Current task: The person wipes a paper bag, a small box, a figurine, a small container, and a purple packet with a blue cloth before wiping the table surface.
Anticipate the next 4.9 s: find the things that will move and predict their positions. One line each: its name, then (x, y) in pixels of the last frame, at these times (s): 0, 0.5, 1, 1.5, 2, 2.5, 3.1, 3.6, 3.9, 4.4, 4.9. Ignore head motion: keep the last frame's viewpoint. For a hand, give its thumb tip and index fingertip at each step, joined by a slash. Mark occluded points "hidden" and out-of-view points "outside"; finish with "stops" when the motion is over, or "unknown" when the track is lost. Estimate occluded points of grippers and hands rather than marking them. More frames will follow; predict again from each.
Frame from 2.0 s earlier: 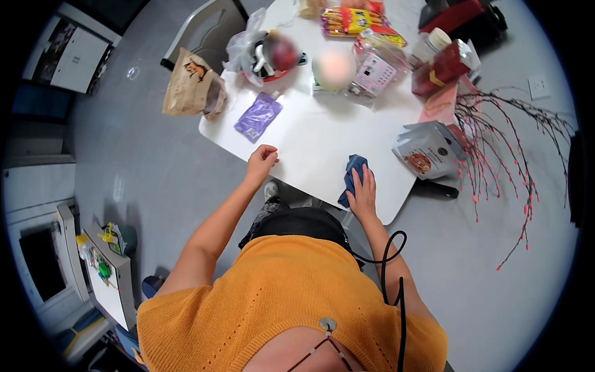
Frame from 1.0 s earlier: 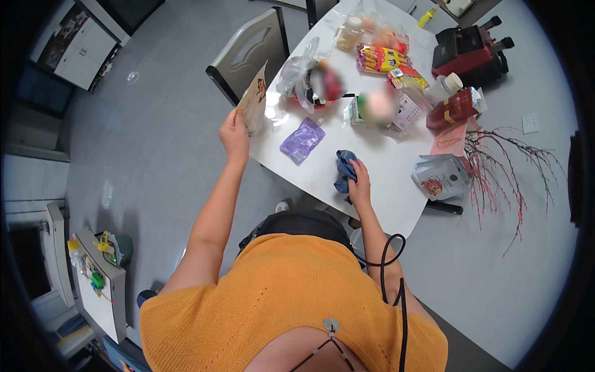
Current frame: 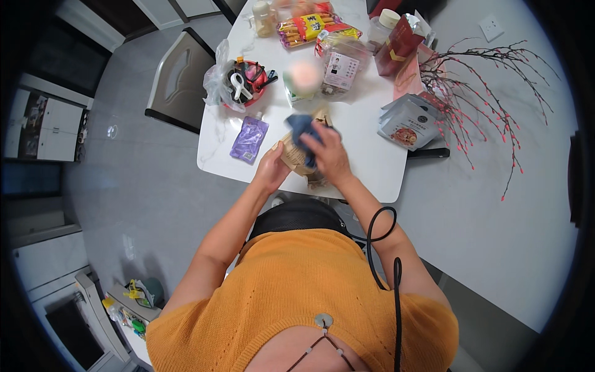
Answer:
blue cloth: (302, 133) (306, 141) (299, 151) (347, 180) (358, 165) (323, 158) (274, 149) (288, 120) (324, 142) (347, 174) (371, 191)
brown paper snack bag: (303, 149) (289, 146) (281, 143) (291, 134) (322, 156) (286, 155) (284, 158) (279, 161) (279, 162) (298, 155) (377, 169)
left hand: (281, 140)/(296, 136) (259, 146)/(275, 140) (253, 146)/(270, 140) (258, 132)/(273, 126) (296, 150)/(302, 153) (253, 148)/(251, 138) (252, 157)/(266, 147) (250, 156)/(264, 147) (247, 158)/(261, 149) (275, 138)/(286, 133) (383, 164)/(384, 158)
right hand: (322, 151)/(307, 134) (320, 159)/(308, 141) (316, 169)/(301, 156) (358, 187)/(348, 184) (368, 173)/(362, 161) (335, 165)/(325, 155) (288, 165)/(274, 158) (303, 130)/(289, 123) (331, 142)/(319, 133) (358, 179)/(352, 169) (384, 194)/(386, 179)

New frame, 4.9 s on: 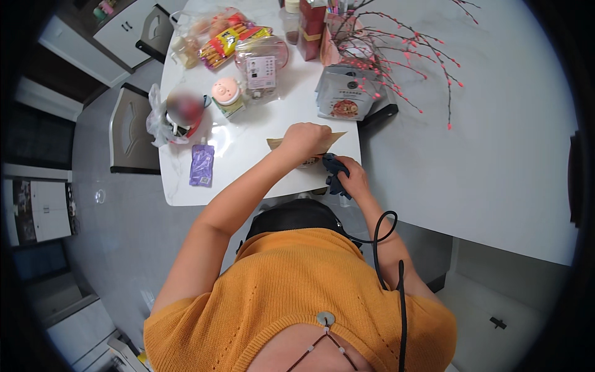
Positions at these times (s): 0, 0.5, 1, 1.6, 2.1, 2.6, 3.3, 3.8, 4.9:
blue cloth: (335, 174) (348, 172) (343, 167) (346, 160) (317, 146) (310, 146) (310, 146) (310, 146) (308, 127)
brown paper snack bag: (311, 152) (330, 130) (349, 124) (357, 118) stops
clear plastic bag with pink label: (261, 71) (261, 71) (261, 71) (261, 71) (261, 71) (261, 71) (278, 76) (277, 116) (246, 167)
left hand: (323, 144)/(322, 138) (366, 125)/(372, 117) (327, 148)/(326, 137) (321, 140)/(320, 132) (264, 129)/(258, 121) (236, 156)/(233, 149) (250, 157)/(252, 153) (247, 161)/(253, 162) (224, 181)/(227, 178)
right hand: (342, 172)/(339, 158) (356, 168)/(352, 154) (346, 158)/(337, 142) (348, 151)/(341, 137) (317, 142)/(312, 130) (278, 85)/(296, 74) (303, 89)/(300, 94) (302, 121)/(300, 127) (294, 141)/(289, 123)

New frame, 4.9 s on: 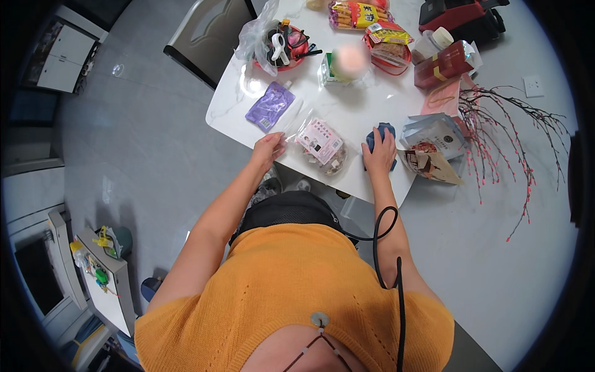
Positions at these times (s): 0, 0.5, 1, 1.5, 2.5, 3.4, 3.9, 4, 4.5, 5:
blue cloth: (379, 139) (372, 132) (318, 115) (311, 145) (346, 126) (336, 123) (352, 123) (357, 124) (352, 119) (327, 121)
clear plastic bag with pink label: (318, 140) (323, 142) (322, 148) (330, 141) (323, 140) (322, 142) (324, 143) (325, 143) (326, 144) (321, 144)
left hand: (279, 136)/(282, 135) (287, 137)/(290, 140) (291, 138)/(295, 140) (288, 138)/(291, 140) stops
right hand: (368, 145)/(376, 129) (376, 133)/(374, 118) (325, 129)/(314, 125) (317, 166)/(305, 158) (348, 136)/(341, 124) (344, 132)/(336, 120) (349, 131)/(340, 123) (355, 130)/(346, 124) (350, 125)/(340, 116) (325, 126)/(316, 122)

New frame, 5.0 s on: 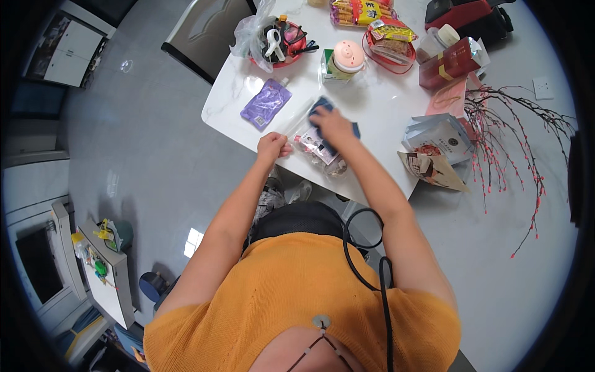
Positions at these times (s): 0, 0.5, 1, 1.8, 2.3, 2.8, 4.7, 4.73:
blue cloth: (327, 121) (350, 166) (378, 187) (363, 168) (323, 133) (344, 143) (312, 155) (314, 155)
clear plastic bag with pink label: (317, 144) (319, 143) (345, 146) (310, 145) (301, 146) (309, 140) (313, 140) (314, 140)
left hand: (285, 139)/(286, 141) (285, 136)/(285, 139) (310, 123)/(314, 121) (267, 144)/(268, 141) (277, 154)/(280, 153) (278, 142)/(279, 145) stops
right hand: (323, 126)/(314, 121) (350, 182)/(338, 168) (382, 187)/(381, 171) (369, 165)/(368, 149) (313, 145)/(301, 132) (349, 143)/(344, 126) (303, 171)/(290, 164) (307, 173)/(293, 166)

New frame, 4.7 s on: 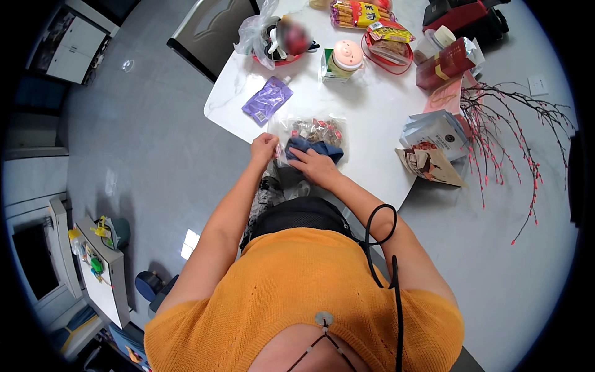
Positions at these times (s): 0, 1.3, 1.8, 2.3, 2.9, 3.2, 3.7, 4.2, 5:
blue cloth: (313, 150) (363, 165) (363, 165) (363, 165) (363, 165) (346, 163) (305, 119) (306, 125) (306, 125)
clear plastic bag with pink label: (313, 136) (408, 184) (425, 181) (421, 179) (426, 180) stops
pink pig figurine: (348, 54) (348, 54) (348, 54) (348, 54) (348, 54) (348, 54) (348, 54) (349, 59) (355, 81)
small green and white box: (331, 66) (331, 66) (331, 66) (331, 66) (331, 66) (331, 66) (331, 66) (332, 71) (338, 88)
left hand: (277, 138)/(277, 141) (397, 181)/(398, 180) (385, 180)/(385, 166) (370, 172)/(369, 160) (341, 155)/(340, 150) (316, 150)/(315, 145) (292, 117)/(292, 114) (321, 85)/(322, 79) (338, 95)/(337, 98)
right hand: (306, 168)/(293, 161) (399, 188)/(404, 181) (423, 193)/(431, 192) (411, 185)/(408, 187) (387, 177)/(387, 176) (331, 180)/(337, 157) (321, 116)/(323, 106) (352, 96)/(356, 86) (365, 105)/(357, 103)

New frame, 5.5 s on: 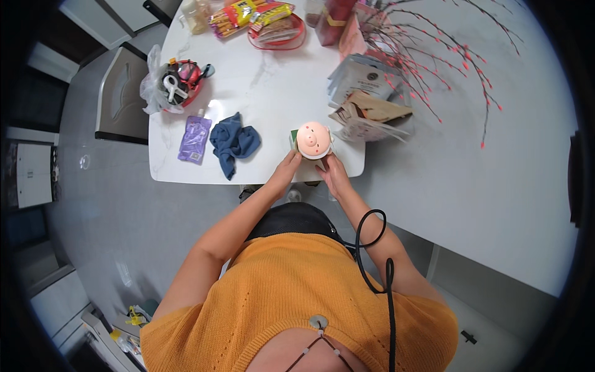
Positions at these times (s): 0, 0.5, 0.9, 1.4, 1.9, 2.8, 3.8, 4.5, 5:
blue cloth: (233, 141) (233, 141) (233, 141) (233, 141) (233, 141) (261, 160) (379, 162) (385, 165) (389, 174)
pink pig figurine: (313, 139) (363, 158) (366, 148) (367, 154) (367, 149) (367, 149) (366, 150) (365, 150) (319, 146)
small green and white box: (298, 142) (344, 159) (346, 146) (348, 153) (349, 159) stops
left hand: (298, 154)/(298, 150) (345, 166)/(343, 160) (349, 156)/(345, 150) (342, 155)/(338, 150) (270, 164)/(270, 161) (211, 178)/(214, 175) (360, 169)/(362, 131) (362, 166)/(359, 130) (324, 165)/(304, 122)
right hand: (327, 153)/(321, 147) (365, 170)/(359, 162) (368, 160)/(361, 153) (371, 160)/(365, 153) (332, 179)/(326, 179) (270, 178)/(262, 168) (383, 170)/(390, 153) (390, 171)/(394, 157) (395, 181)/(397, 163)

